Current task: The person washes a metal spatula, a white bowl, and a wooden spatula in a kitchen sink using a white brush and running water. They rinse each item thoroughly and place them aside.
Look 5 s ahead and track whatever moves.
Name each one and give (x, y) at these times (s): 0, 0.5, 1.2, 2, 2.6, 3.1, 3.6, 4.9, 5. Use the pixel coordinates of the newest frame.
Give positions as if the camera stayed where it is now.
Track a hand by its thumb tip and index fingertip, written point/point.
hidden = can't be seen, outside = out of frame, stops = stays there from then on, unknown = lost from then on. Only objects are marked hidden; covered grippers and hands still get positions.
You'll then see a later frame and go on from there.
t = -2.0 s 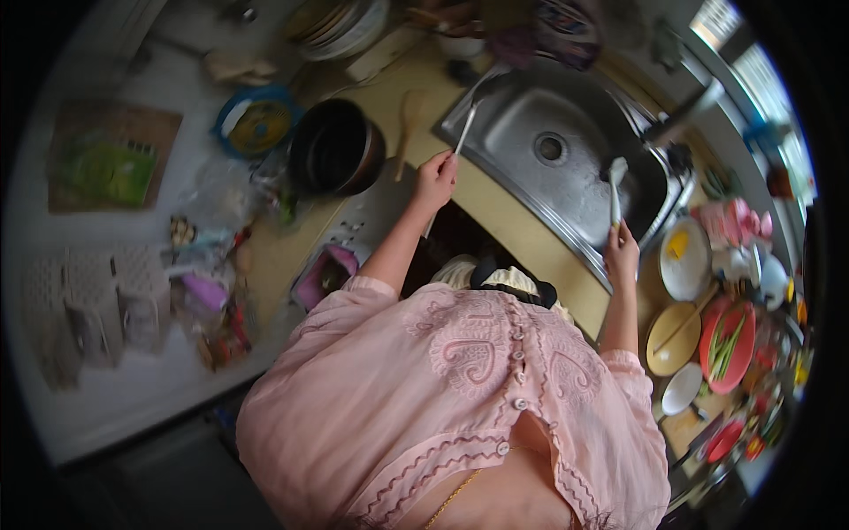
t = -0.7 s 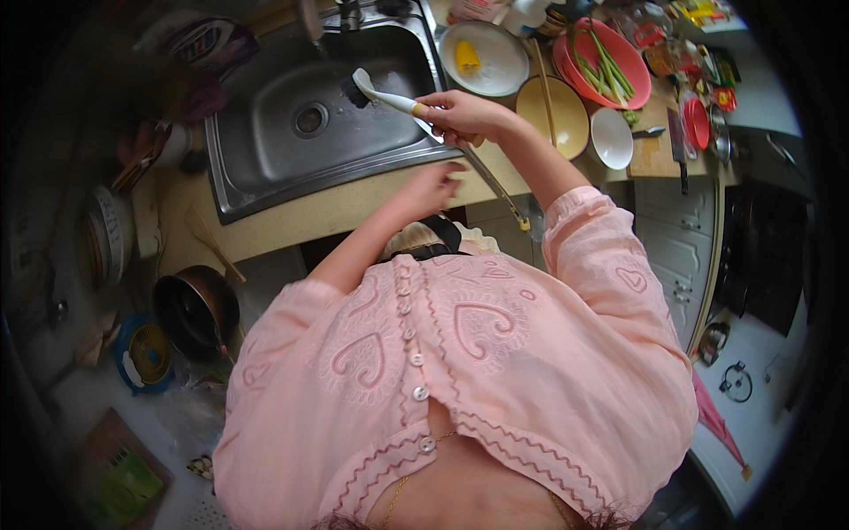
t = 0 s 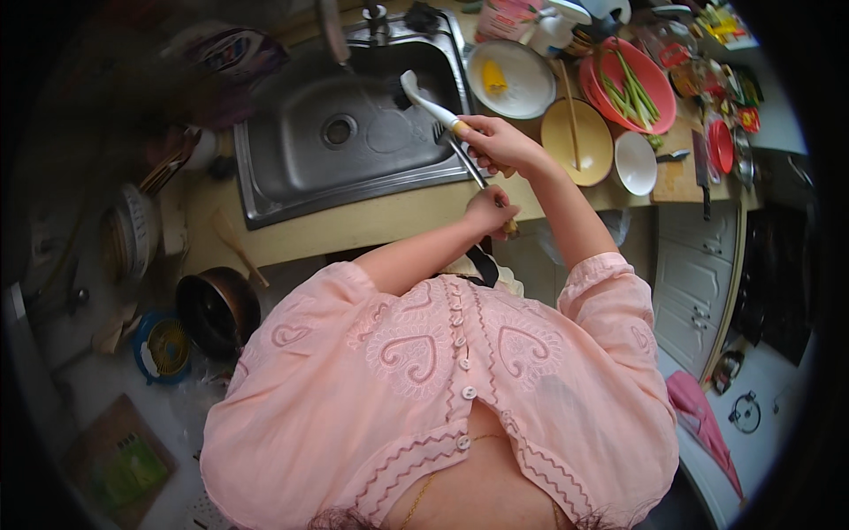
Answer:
slotted metal spatula with yellowish handle: (471, 170) (362, 156) (356, 153) (379, 93) (379, 96) (382, 97) (350, 133) (358, 125) (357, 120)
white dish brush with wooden handle: (443, 115) (415, 139) (414, 126) (419, 126) (417, 125) (424, 127) (424, 132) (405, 139) (400, 138)
left hand: (518, 210)/(504, 209) (357, 165)/(363, 176) (351, 170)/(348, 179) (374, 96)/(365, 107) (372, 85)/(358, 102) (368, 88)/(355, 105) (332, 130)/(326, 151) (346, 125)/(338, 144) (349, 117)/(341, 136)
right hand: (461, 132)/(452, 128) (426, 154)/(426, 147) (422, 140)/(422, 137) (425, 152)/(425, 134) (425, 153)/(428, 132) (430, 152)/(433, 134) (431, 151)/(434, 138) (414, 165)/(414, 144) (415, 165)/(414, 143)

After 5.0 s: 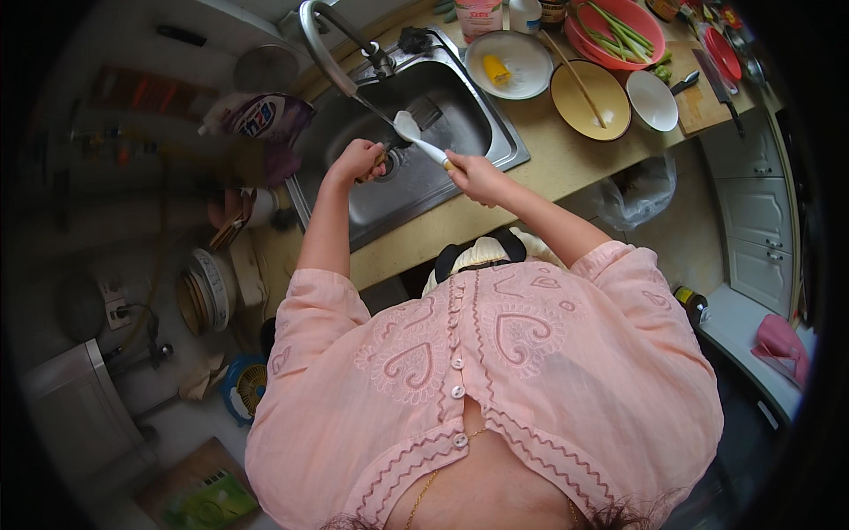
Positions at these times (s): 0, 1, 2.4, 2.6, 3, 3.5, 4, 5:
slotted metal spatula with yellowish handle: (391, 147) (386, 124) (384, 156) (382, 164) (379, 162) (398, 124) (395, 116) (387, 124)
white dish brush with wooden handle: (432, 151) (432, 138) (454, 133) (443, 135) (438, 157) (444, 142) (441, 134) (430, 136)
left hand: (384, 147)/(382, 165) (376, 119)/(379, 132) (374, 157)/(371, 175) (370, 168)/(367, 185) (370, 174)/(370, 190) (395, 122)/(395, 133) (392, 116)/(389, 123) (380, 135)/(372, 119)
right hand: (454, 171)/(447, 152) (449, 161)/(444, 139) (464, 145)/(465, 139) (456, 146)/(456, 141) (450, 172)/(448, 164) (460, 163)/(456, 144) (457, 160)/(456, 141) (449, 161)/(446, 140)

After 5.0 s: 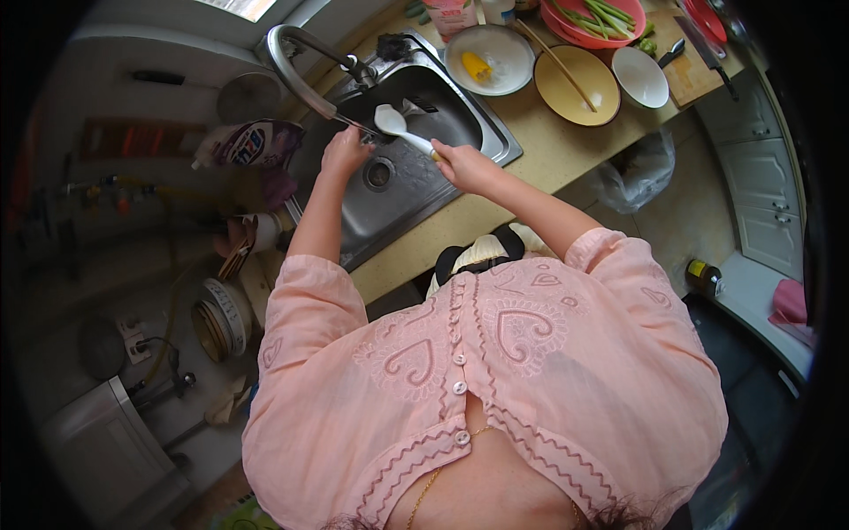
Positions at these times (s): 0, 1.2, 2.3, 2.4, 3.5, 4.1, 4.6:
slotted metal spatula with yellowish handle: (375, 135) (379, 181) (390, 187) (391, 187) (409, 177) (407, 190) (411, 205)
white dish brush with wooden handle: (419, 143) (443, 150) (429, 145) (432, 144) (518, 147) (504, 155) (422, 160)
left hand: (370, 147)/(360, 132) (372, 204)/(365, 196) (386, 206)/(394, 207) (387, 207)/(395, 207) (403, 203)/(417, 197) (408, 218)/(423, 212) (411, 225)/(424, 222)
right hand: (441, 165)/(435, 145) (459, 165)/(451, 149) (447, 153)/(446, 147) (448, 152)/(447, 146) (522, 148)/(518, 131) (363, 81)/(362, 82) (464, 161)/(466, 153)

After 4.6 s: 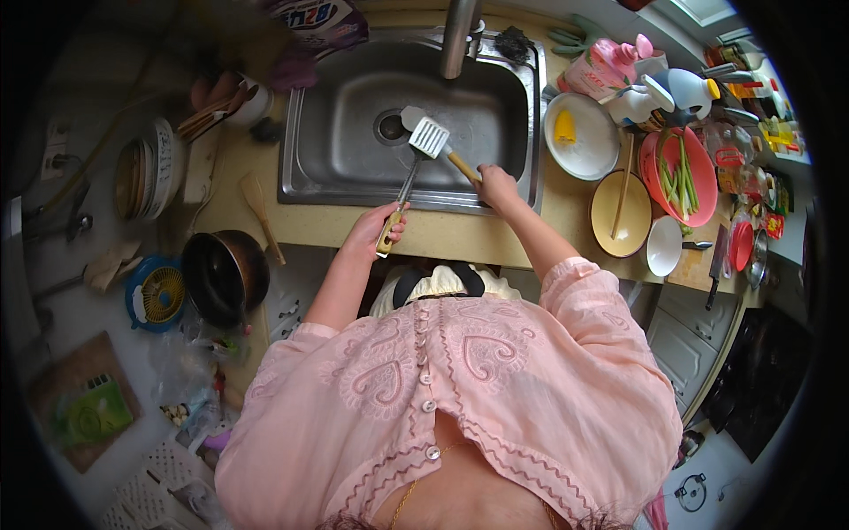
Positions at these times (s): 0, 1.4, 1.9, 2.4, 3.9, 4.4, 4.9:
slotted metal spatula with yellowish handle: (409, 183) (340, 148) (357, 131) (372, 150) (648, 292) (687, 414) (722, 422)
white dish brush with wooden handle: (450, 154) (447, 137) (467, 159) (544, 235) stops
left hand: (396, 201)/(408, 205) (332, 165)/(341, 177) (340, 156)/(343, 170) (355, 170)/(359, 178) (613, 313)/(618, 311) (676, 413)/(670, 412) (721, 363)/(718, 363)
right hand: (477, 178)/(483, 173) (473, 161)/(468, 149) (490, 190)/(484, 173) (542, 268)/(557, 264) (593, 348)/(585, 335) (657, 430)/(657, 418) (700, 428)/(699, 420)

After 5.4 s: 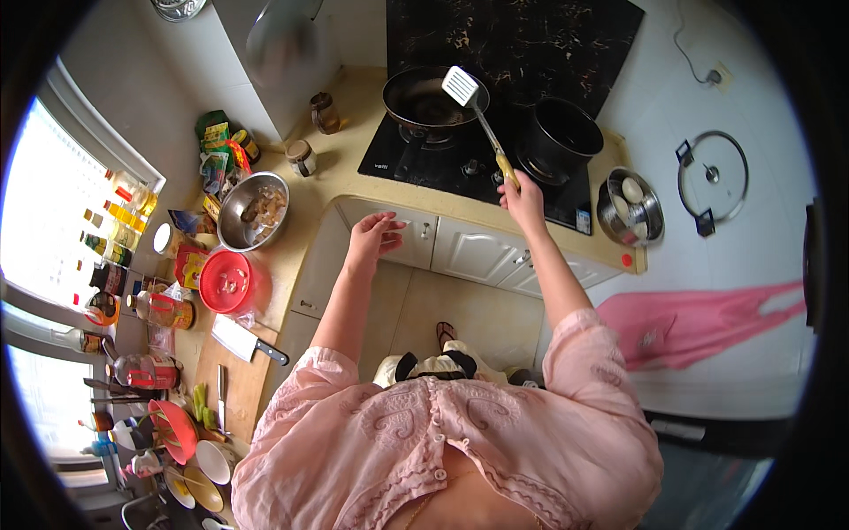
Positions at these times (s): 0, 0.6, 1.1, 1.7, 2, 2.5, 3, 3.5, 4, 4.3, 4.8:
slotted metal spatula with yellowish handle: (490, 132) (462, 119) (454, 123) (454, 123) (454, 123) hidden hidden hidden hidden hidden hidden
white dish brush with wooden handle: (225, 526) (225, 526) (225, 526) (225, 526) (225, 526) (225, 526) (225, 526) (225, 526) (225, 526) (234, 509) (165, 509)
small white bowl: (214, 461) (214, 461) (214, 461) (214, 461) (214, 461) (214, 461) (215, 462) (227, 482) outside outside outside
left hand: (387, 219)/(394, 217) (385, 198)/(389, 197) (362, 233)/(364, 236) (293, 500)/(295, 496) outside outside outside (259, 524)/(262, 519) outside outside outside
right hand: (506, 179)/(504, 175) (483, 152)/(480, 132) (451, 229)/(452, 225) (340, 372)/(336, 372) (307, 407)/(303, 407) (239, 421)/(237, 421) (227, 437)/(233, 427) (240, 450)/(240, 445) outside/(235, 525) (250, 511)/(242, 503) (161, 499)/(162, 497)

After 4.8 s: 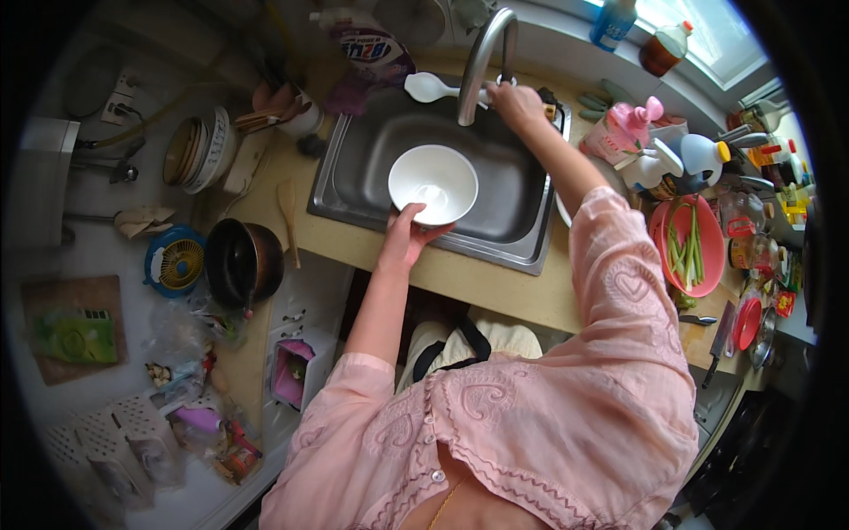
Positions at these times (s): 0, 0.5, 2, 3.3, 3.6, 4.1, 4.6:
white dish brush with wooden handle: (464, 93) (464, 104) (472, 100) (547, 238) (536, 234) (526, 244) (515, 229)
small white bowl: (432, 184) (447, 165) (459, 162) (475, 162) (474, 166) (440, 153) (447, 160)
metal faucet lever: (505, 86) (505, 95) (511, 103) (504, 94) stops
left hand: (423, 204)/(427, 193) (436, 183)/(442, 172) (446, 178)/(458, 173) (459, 163)/(472, 163) (458, 164)/(467, 164) (439, 171)/(426, 130) (429, 148)/(437, 154)
right hand: (498, 97)/(498, 96) (499, 109)/(498, 109) (500, 111)/(500, 110) (538, 270)/(557, 252) (527, 266)/(544, 251) (518, 272)/(534, 259) (511, 258)/(524, 238)

